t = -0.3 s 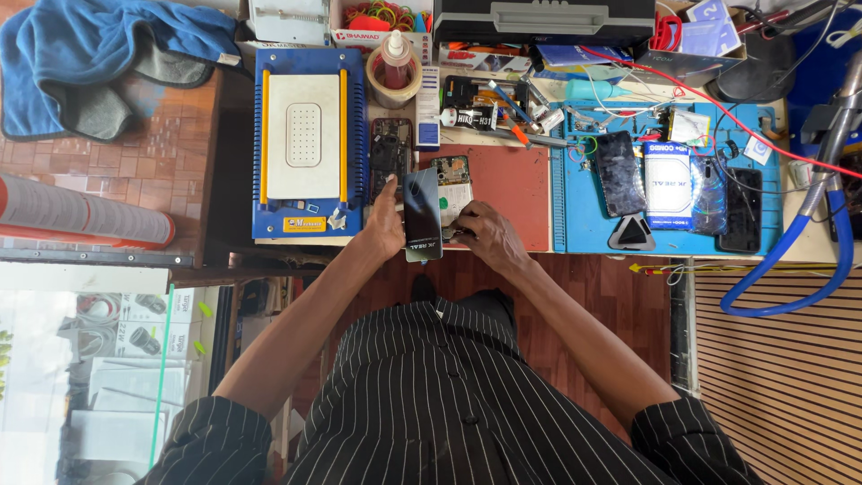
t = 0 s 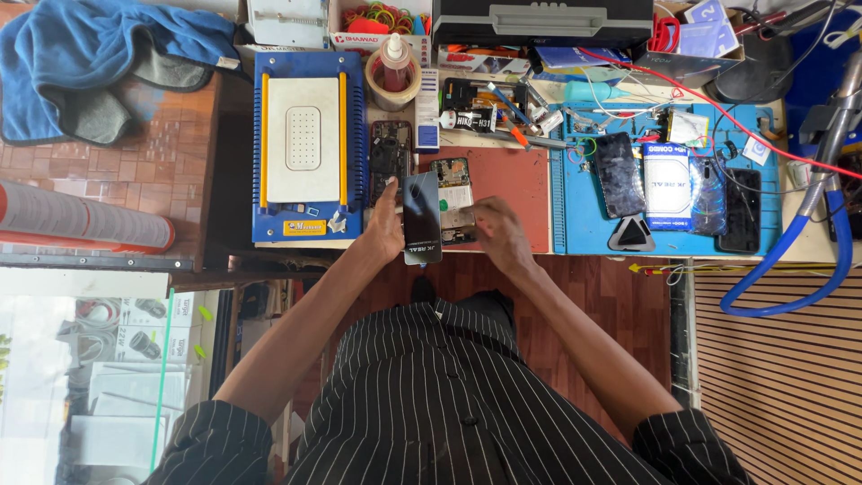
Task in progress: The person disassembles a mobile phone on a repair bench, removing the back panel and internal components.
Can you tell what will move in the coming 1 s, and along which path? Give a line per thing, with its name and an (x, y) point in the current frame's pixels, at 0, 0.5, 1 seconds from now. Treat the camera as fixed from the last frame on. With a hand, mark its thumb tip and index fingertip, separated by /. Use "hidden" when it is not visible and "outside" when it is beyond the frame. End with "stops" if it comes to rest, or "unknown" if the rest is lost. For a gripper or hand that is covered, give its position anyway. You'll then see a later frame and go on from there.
left hand: (394, 178)/(414, 193) (396, 176)/(408, 194) (418, 183)/(415, 185)
right hand: (460, 233)/(464, 211) (460, 248)/(474, 207) (462, 237)/(477, 196)

